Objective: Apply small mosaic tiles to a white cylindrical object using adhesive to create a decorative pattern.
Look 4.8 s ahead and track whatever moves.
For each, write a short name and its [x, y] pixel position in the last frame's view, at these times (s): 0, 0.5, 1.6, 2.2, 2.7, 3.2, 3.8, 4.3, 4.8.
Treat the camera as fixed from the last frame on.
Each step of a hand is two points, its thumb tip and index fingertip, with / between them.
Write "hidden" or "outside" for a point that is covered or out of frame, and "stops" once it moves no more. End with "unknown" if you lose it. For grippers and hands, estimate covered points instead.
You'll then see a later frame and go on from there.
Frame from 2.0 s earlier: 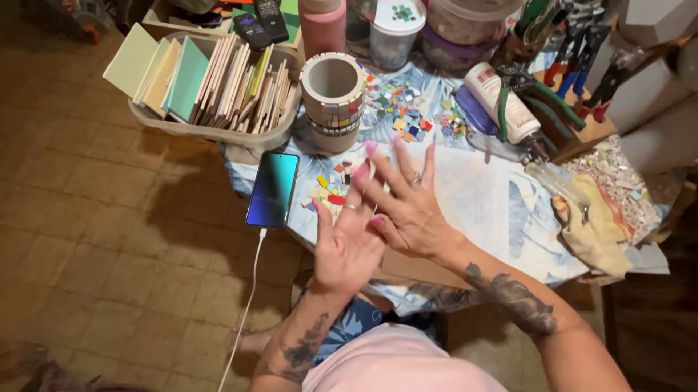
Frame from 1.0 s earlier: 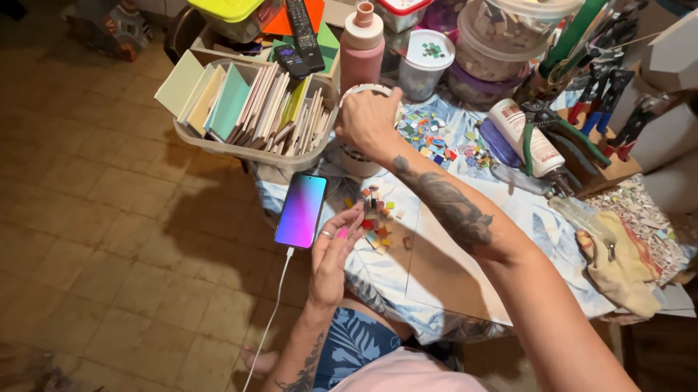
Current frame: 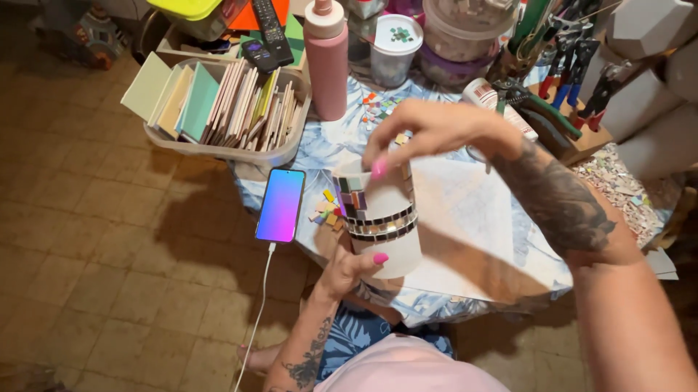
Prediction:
white mosaic cylinder pot: [381, 220] [381, 207] [396, 231] [397, 239] [399, 244] [399, 245] [398, 242] stops
purple flower-patterned square tile: hidden hidden [484, 181] [435, 193] [400, 190] [406, 189] stops
left hand: [393, 261]/[389, 217] [397, 234]/[385, 203] [379, 261]/[394, 227] [374, 269]/[396, 238] [379, 275]/[387, 238] [379, 275]/[388, 234] [385, 267]/[397, 227] stops
right hand: [368, 171]/[367, 171] [436, 139]/[439, 132] [491, 175]/[494, 169] [429, 205]/[437, 178] [397, 196]/[399, 173] [403, 194]/[405, 177] [405, 193]/[403, 177] [410, 190]/[411, 154] [409, 238]/[402, 190]

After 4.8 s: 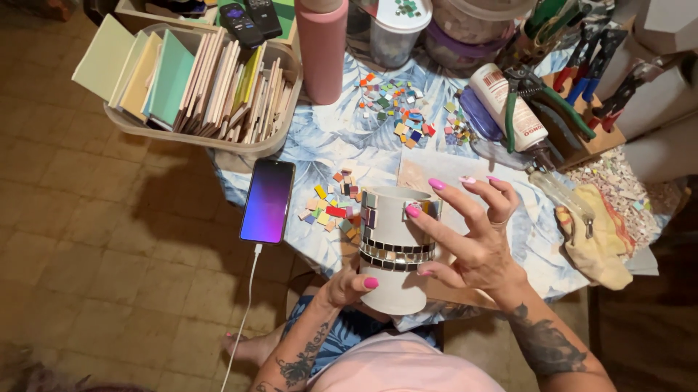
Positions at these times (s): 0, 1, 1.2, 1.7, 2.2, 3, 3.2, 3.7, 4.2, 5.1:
purple flower-patterned square tile: [412, 210] [393, 203] [401, 204] [505, 183] hidden hidden hidden [516, 222] [516, 222] hidden
white Congo glue bottle: [509, 108] [509, 108] [509, 108] [509, 108] [509, 108] [500, 103] [501, 103] [517, 102] [536, 122] [636, 196]
green-handled tile nippers: [527, 94] [527, 94] [527, 94] [527, 94] [527, 94] [527, 94] [527, 94] [534, 91] [517, 87] [508, 142]
left hand: [385, 281]/[396, 235] [384, 279]/[396, 237] [388, 279]/[398, 234] [389, 282]/[397, 238] [387, 280]/[394, 236] [376, 286]/[397, 247] [381, 289]/[396, 254] [389, 298]/[410, 261] [393, 287]/[400, 240] [395, 291]/[409, 255]
right hand: [417, 277]/[410, 217] [390, 239]/[386, 187] [389, 216]/[392, 195] [506, 174]/[512, 170] [470, 176]/[479, 160] [521, 120]/[524, 111] [520, 136]/[526, 126] [526, 91]/[519, 97] [557, 99]/[542, 132] [544, 251]/[567, 172]

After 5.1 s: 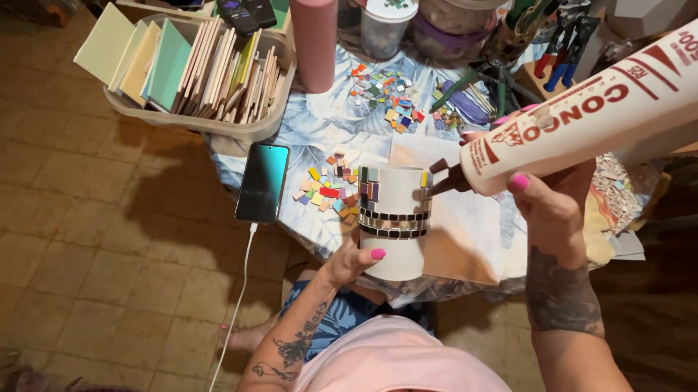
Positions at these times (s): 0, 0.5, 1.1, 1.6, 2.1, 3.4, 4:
white Congo glue bottle: [589, 112] [573, 147] [560, 142] [552, 148] [542, 155] [552, 132] [550, 140]
left hand: [384, 255]/[397, 222] [381, 261]/[384, 255] [376, 260]/[379, 250] [376, 249]/[384, 222] [367, 257]/[374, 235] [371, 243]/[381, 215] [373, 247]/[384, 218]
right hand: [513, 176]/[533, 106] [484, 191]/[530, 127] [468, 184]/[507, 144] [464, 177]/[485, 167] [445, 193]/[476, 137] [447, 177]/[475, 143] [444, 180]/[470, 142]

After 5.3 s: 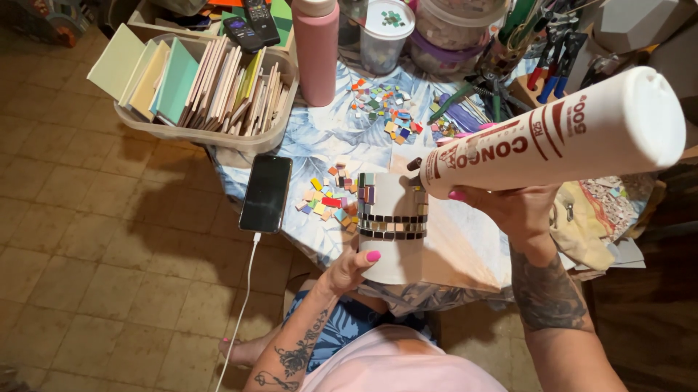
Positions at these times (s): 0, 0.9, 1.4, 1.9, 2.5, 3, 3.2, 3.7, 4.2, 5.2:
white Congo glue bottle: [545, 139] [550, 154] [620, 104] [550, 130] [531, 142] [531, 146] [537, 147] [545, 140] [508, 104] [494, 199]
left hand: [378, 255]/[386, 223] [377, 256]/[386, 228] [375, 270]/[378, 258] [378, 261]/[391, 235] [376, 263]/[382, 234] [375, 260]/[382, 231] [375, 262]/[382, 232] [362, 267]/[369, 244] [377, 255]/[394, 229] [372, 258]/[381, 229]
right hand: [444, 186]/[466, 157] [464, 180]/[484, 175] [654, 131]/[639, 43] [445, 188]/[457, 158] [447, 184]/[454, 163] [450, 181]/[459, 160] [454, 182]/[466, 162] [461, 174]/[475, 157] [511, 107]/[492, 103] [512, 203]/[511, 195]

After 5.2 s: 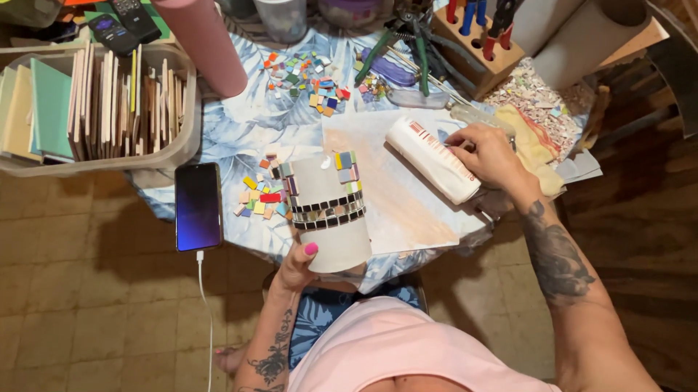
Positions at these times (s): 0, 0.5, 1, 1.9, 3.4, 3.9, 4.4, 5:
white mosaic cylinder pot: [326, 210] [329, 216] [356, 262] [362, 258] [371, 263] stops
purple flower-patterned square tile: hidden hidden [427, 190] [385, 215] [384, 225] [385, 233] stops
left hand: [319, 247]/[324, 214] [326, 245]/[331, 206] [338, 303]/[361, 253] [358, 294]/[370, 251] [367, 303]/[376, 244] [365, 309]/[374, 248] [367, 311]/[379, 253] [357, 309]/[379, 255]
right hand: [451, 151]/[448, 143] [444, 160]/[443, 142] [426, 188]/[434, 174] [386, 221]/[395, 214] [377, 232]/[378, 214] [380, 236]/[378, 221] stops

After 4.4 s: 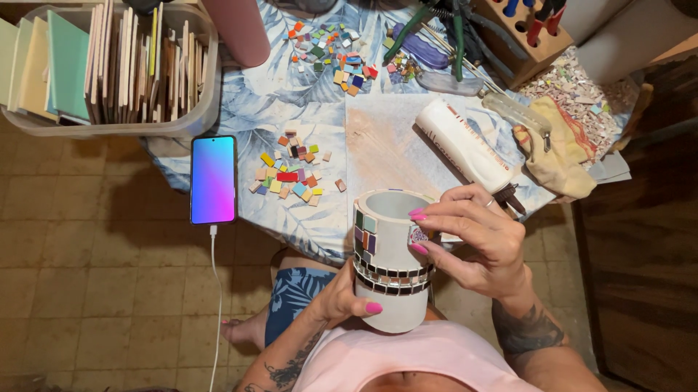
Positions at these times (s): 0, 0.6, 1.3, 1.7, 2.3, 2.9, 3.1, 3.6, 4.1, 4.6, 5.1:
purple flower-patterned square tile: [418, 234] [418, 234] [417, 237] [414, 237] [400, 227] [413, 248] [416, 248] [418, 263] [417, 263] [415, 257] [412, 247]
left hand: [388, 310]/[403, 250] [378, 307]/[401, 251] [375, 305]/[398, 254] [373, 305]/[398, 251] [370, 306]/[394, 269] [378, 305]/[395, 249] [379, 312]/[394, 248] [382, 331]/[402, 271] [379, 326]/[395, 272] [375, 322]/[393, 270] [376, 315]/[396, 271]
right hand: [414, 239]/[413, 223] [414, 242]/[419, 222] [413, 243]/[419, 225] [412, 242]/[415, 226] [503, 221]/[494, 179] [444, 300]/[424, 248] [435, 309]/[415, 255] [433, 314]/[417, 272] [428, 314]/[414, 272] [422, 310]/[415, 266] [417, 298]/[412, 255]

